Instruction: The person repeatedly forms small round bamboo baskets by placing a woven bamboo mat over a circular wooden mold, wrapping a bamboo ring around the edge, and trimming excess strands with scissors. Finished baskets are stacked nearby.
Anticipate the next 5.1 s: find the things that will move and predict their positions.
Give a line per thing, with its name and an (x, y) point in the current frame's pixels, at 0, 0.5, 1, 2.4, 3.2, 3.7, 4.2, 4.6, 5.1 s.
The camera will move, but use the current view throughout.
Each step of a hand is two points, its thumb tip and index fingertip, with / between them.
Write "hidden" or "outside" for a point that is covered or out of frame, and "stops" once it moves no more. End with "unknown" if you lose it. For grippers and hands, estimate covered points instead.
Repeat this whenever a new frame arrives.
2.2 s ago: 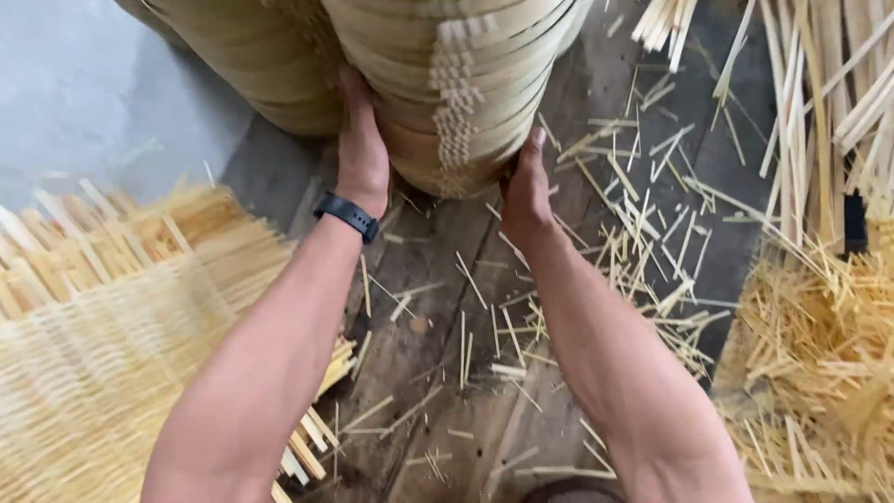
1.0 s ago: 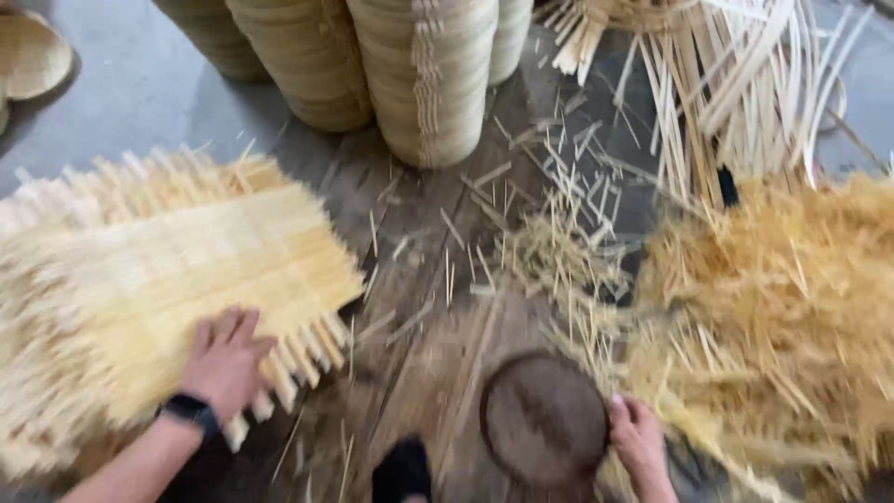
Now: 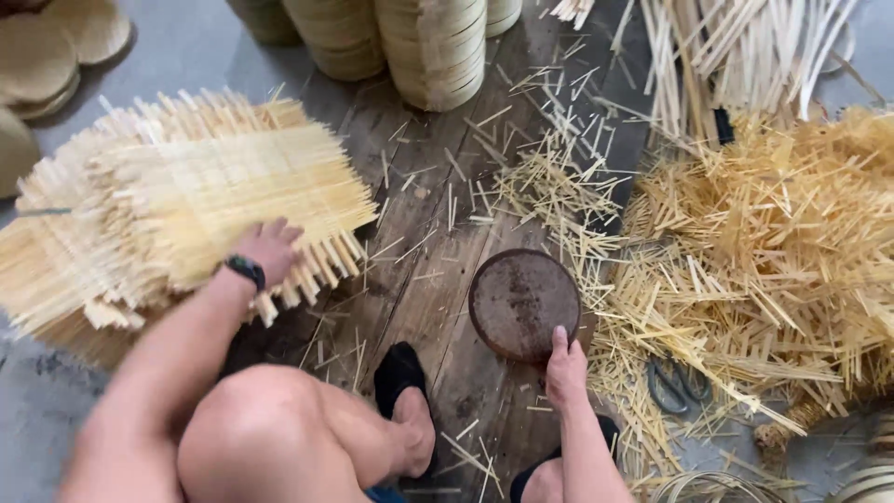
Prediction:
woven bamboo mat: (237, 198) (240, 196) (578, 243) (543, 309) (559, 315) (555, 323) (548, 316) stops
thin bamboo ring: hidden hidden outside outside outside outside (651, 340) (613, 339) (592, 394)
left hand: (290, 267)/(304, 262) (298, 245)/(300, 248) (503, 314)/(515, 315) (504, 316)/(518, 299) (525, 384)/(560, 339) (522, 384)/(559, 336) (565, 262)/(579, 263) (556, 268)/(565, 287) (563, 249)/(562, 313)
right hand: (560, 332)/(552, 333) (560, 342)/(547, 351) (702, 356)/(648, 323) (565, 346)/(589, 337) outside outside (633, 398)/(618, 375) (630, 292)/(647, 278) (579, 314)/(574, 297)

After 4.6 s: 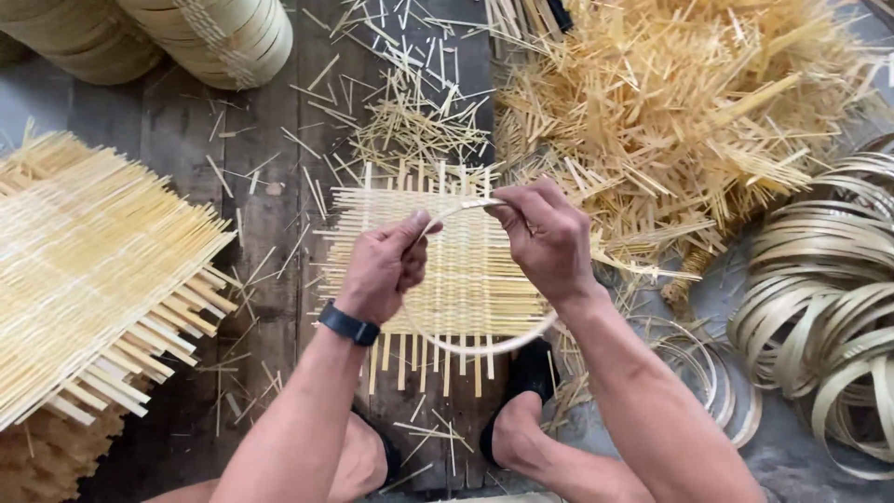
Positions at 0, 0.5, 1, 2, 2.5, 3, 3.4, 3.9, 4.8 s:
woven bamboo mat: (440, 265) (440, 265) (440, 265) (440, 265) (440, 265) (440, 265) (426, 259) (424, 253) (426, 277)
thin bamboo ring: (478, 277) (481, 336) (448, 270) (423, 271) (425, 280) (425, 282) (428, 270) (426, 266) (426, 289)
left hand: (415, 220)/(434, 235) (416, 198)/(441, 262) (378, 208)/(381, 232) (364, 271)/(360, 261) (367, 282)/(360, 273) (365, 275)/(358, 272) (414, 225)/(414, 210) (418, 228)/(424, 228) (396, 225)/(377, 233)
right hand: (488, 217)/(499, 197) (456, 257)/(444, 242) (544, 228)/(522, 253) (483, 270)/(488, 260) (488, 274)/(494, 265) (490, 275)/(495, 269) (401, 332)/(409, 273) (430, 242)/(426, 229) (458, 228)/(456, 248)

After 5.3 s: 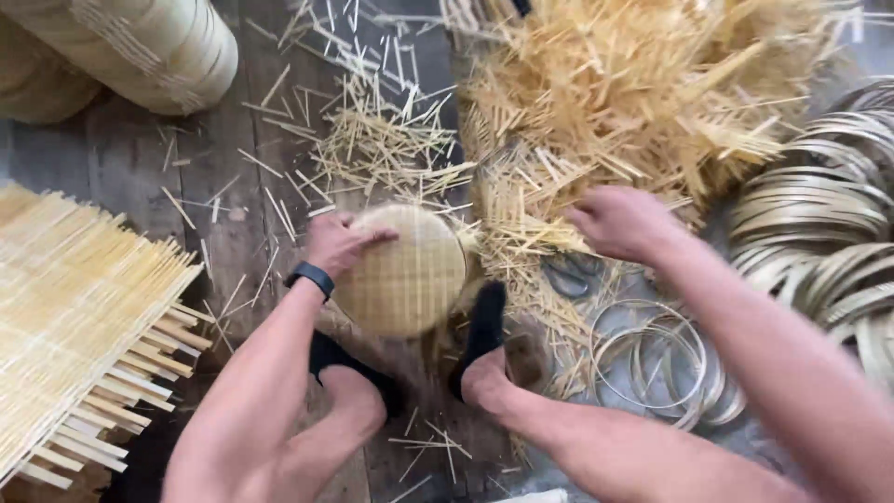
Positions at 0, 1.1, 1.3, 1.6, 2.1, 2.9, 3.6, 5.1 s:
round dark wooden mold: hidden (410, 280) (409, 275) (405, 271) (421, 291) (431, 290) (440, 304) (429, 300)
woven bamboo mat: (400, 271) (410, 273) (411, 271) (405, 268) (425, 290) (435, 294) (441, 307) (427, 300)
thin bamboo ring: (402, 271) hidden hidden hidden hidden hidden hidden (429, 300)
gray metal scissors: (570, 272) (600, 349) (578, 352) (635, 214) (572, 325) (544, 339) (505, 289) (495, 281)
left hand: (392, 234)/(366, 243) (442, 297)/(397, 251) (442, 293)/(398, 248) (445, 287)/(393, 248) (442, 321)/(420, 267) (454, 314)/(416, 262) (453, 337)/(450, 274) (458, 319)/(410, 274)
right hand: (567, 220)/(579, 225) (618, 360)/(611, 349) (600, 362)/(608, 351) (636, 229)/(664, 232) (551, 329)/(564, 331) (540, 351)/(555, 335) (527, 303)/(537, 290) (516, 295)/(525, 273)

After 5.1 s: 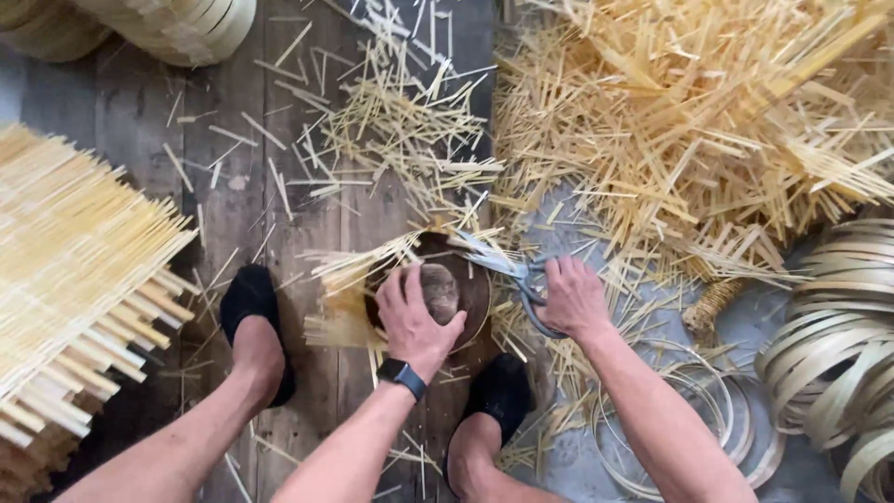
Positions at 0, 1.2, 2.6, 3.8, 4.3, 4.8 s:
round dark wooden mold: (430, 293) (433, 295) (423, 303) (429, 312) (438, 324) (446, 336)
woven bamboo mat: (427, 293) (433, 292) (422, 303) (428, 312) (439, 320) (448, 333)
thin bamboo ring: (430, 293) (433, 295) (422, 303) (428, 312) (439, 320) (448, 333)
gray metal scissors: (514, 274) (514, 271) (536, 292) (525, 271) (574, 266) (574, 266)
left hand: (461, 318)/(412, 262) (458, 322)/(431, 260) (435, 343)/(462, 286) (419, 358)/(462, 329) (430, 246)/(420, 254) (436, 260)/(425, 264)
right hand: (534, 294)/(548, 270) (535, 293)/(549, 268) (539, 294)/(545, 267) (538, 292)/(550, 289) (495, 307)/(500, 297) (500, 320)/(508, 313)

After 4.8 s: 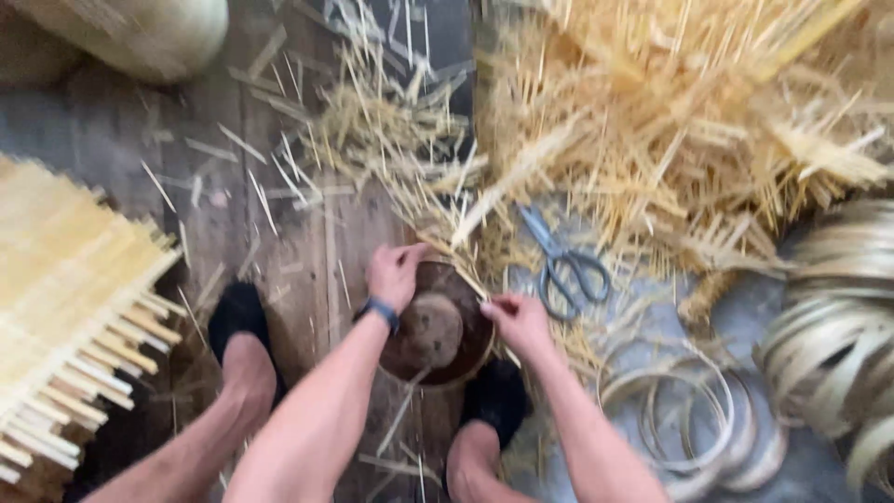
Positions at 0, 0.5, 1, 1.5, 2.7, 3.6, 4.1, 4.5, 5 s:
round dark wooden mold: (432, 324) (429, 310) (422, 298) (417, 301) (489, 319) (398, 292) (405, 288) (382, 298) hidden
woven bamboo mat: (432, 321) (429, 310) (422, 301) (396, 288) (271, 84) (280, 59) stops
thin bamboo ring: (432, 321) (429, 310) (422, 301) (399, 287) (271, 84) (280, 59) stops
woven bamboo mat: (67, 293) (67, 293) (67, 293) (67, 293) (67, 293) (67, 293) outside (282, 219) (420, 278)
left hand: (419, 249)/(408, 253) (374, 292)/(367, 289) (388, 330)/(392, 329) (385, 305)/(383, 275) (300, 171)/(307, 154) (294, 251)/(296, 255) (123, 289)/(137, 281) (301, 278)/(331, 262) (390, 324)/(380, 289)
right hand: (485, 307)/(493, 300) (485, 315)/(486, 316) (469, 327)/(466, 328) (428, 322)/(467, 278) (555, 340)/(544, 302) (473, 301)/(462, 299) (483, 320)/(473, 329) (524, 286)/(509, 277) (502, 299)/(497, 283)

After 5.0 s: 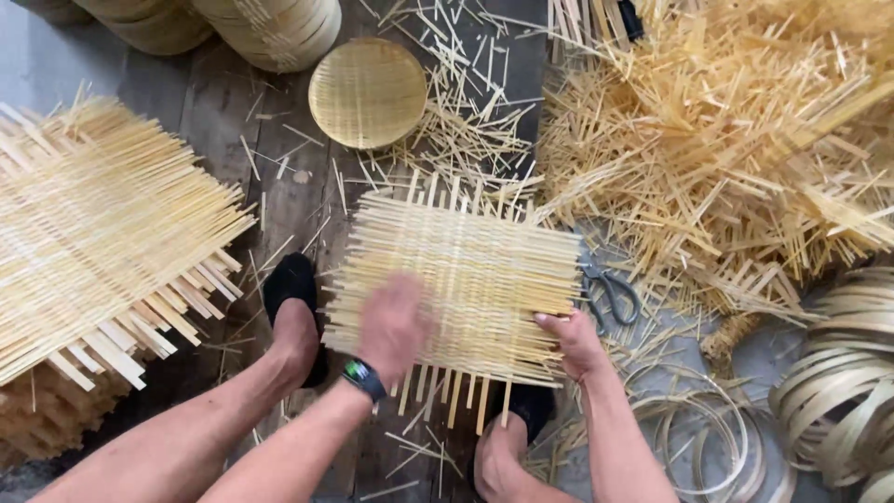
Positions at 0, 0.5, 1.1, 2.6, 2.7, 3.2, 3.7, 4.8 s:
thin bamboo ring: hidden hidden (765, 476) (498, 244) (498, 258) (473, 273) (468, 285) (476, 285)
left hand: (436, 323)/(433, 289) (435, 328)/(471, 295) (454, 365)/(488, 312) (384, 199)/(412, 208) (392, 201)/(416, 211) (404, 198)/(409, 218) (407, 262)/(407, 254) (414, 277)/(410, 267)
right hand: (536, 316)/(532, 303) (540, 316)/(533, 302) (751, 464)/(776, 473) (627, 214)/(583, 224) (623, 229)/(582, 240) (551, 269)/(547, 262) (535, 288)/(541, 283) (541, 287)/(547, 285)

